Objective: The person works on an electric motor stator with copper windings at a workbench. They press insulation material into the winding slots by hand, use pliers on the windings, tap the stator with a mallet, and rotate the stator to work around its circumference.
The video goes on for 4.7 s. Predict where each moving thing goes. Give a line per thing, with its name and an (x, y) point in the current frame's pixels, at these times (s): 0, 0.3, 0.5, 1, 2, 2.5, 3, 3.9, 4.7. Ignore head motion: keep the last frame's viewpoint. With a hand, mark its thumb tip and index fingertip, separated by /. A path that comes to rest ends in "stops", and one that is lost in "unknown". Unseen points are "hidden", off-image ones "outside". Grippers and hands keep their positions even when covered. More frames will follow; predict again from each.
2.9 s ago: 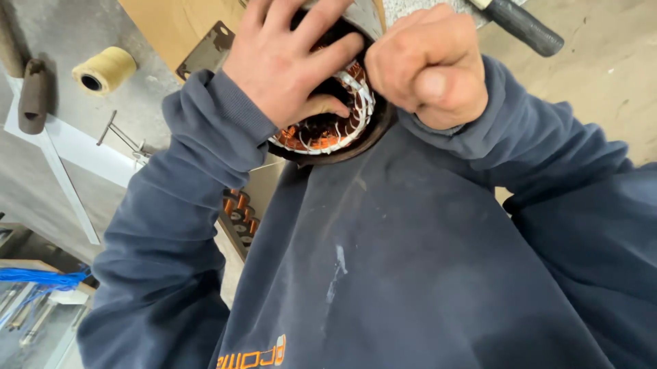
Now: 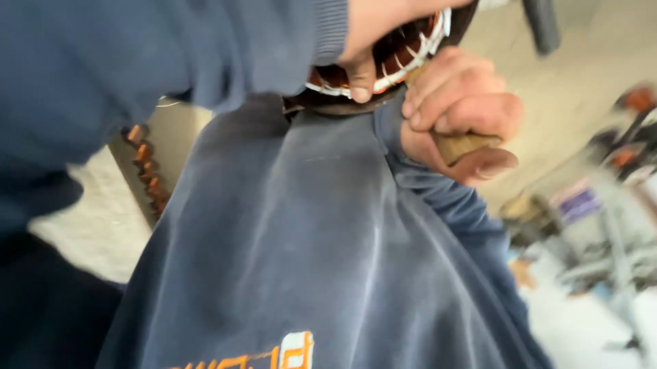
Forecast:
motor stator with copper windings: hidden (375, 23) outside outside outside outside outside outside outside
flat wooden stick: (448, 128) (451, 103) (434, 86) (400, 90) (461, 41) outside outside (419, 17) outside
right hand: (510, 180)/(444, 127) (526, 163)/(457, 118) (507, 155)/(436, 107) (395, 180)/(377, 118) (406, 58)/outside outside (464, 50)/(436, 52) (455, 75)/(425, 58) (462, 10)/outside

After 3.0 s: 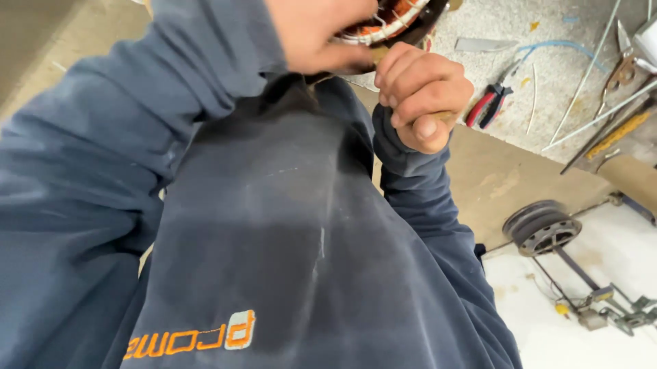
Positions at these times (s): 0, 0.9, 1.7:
motor stator with copper windings: (361, 18) (365, 31) (385, 14)
flat wooden stick: (411, 87) (394, 94) (410, 84)
left hand: (367, 52)/(364, 15) (351, 78)/(360, 25) (360, 62)/(380, 14)
right hand: (425, 133)/(392, 119) (410, 143)/(382, 118) (423, 107)/(397, 75)

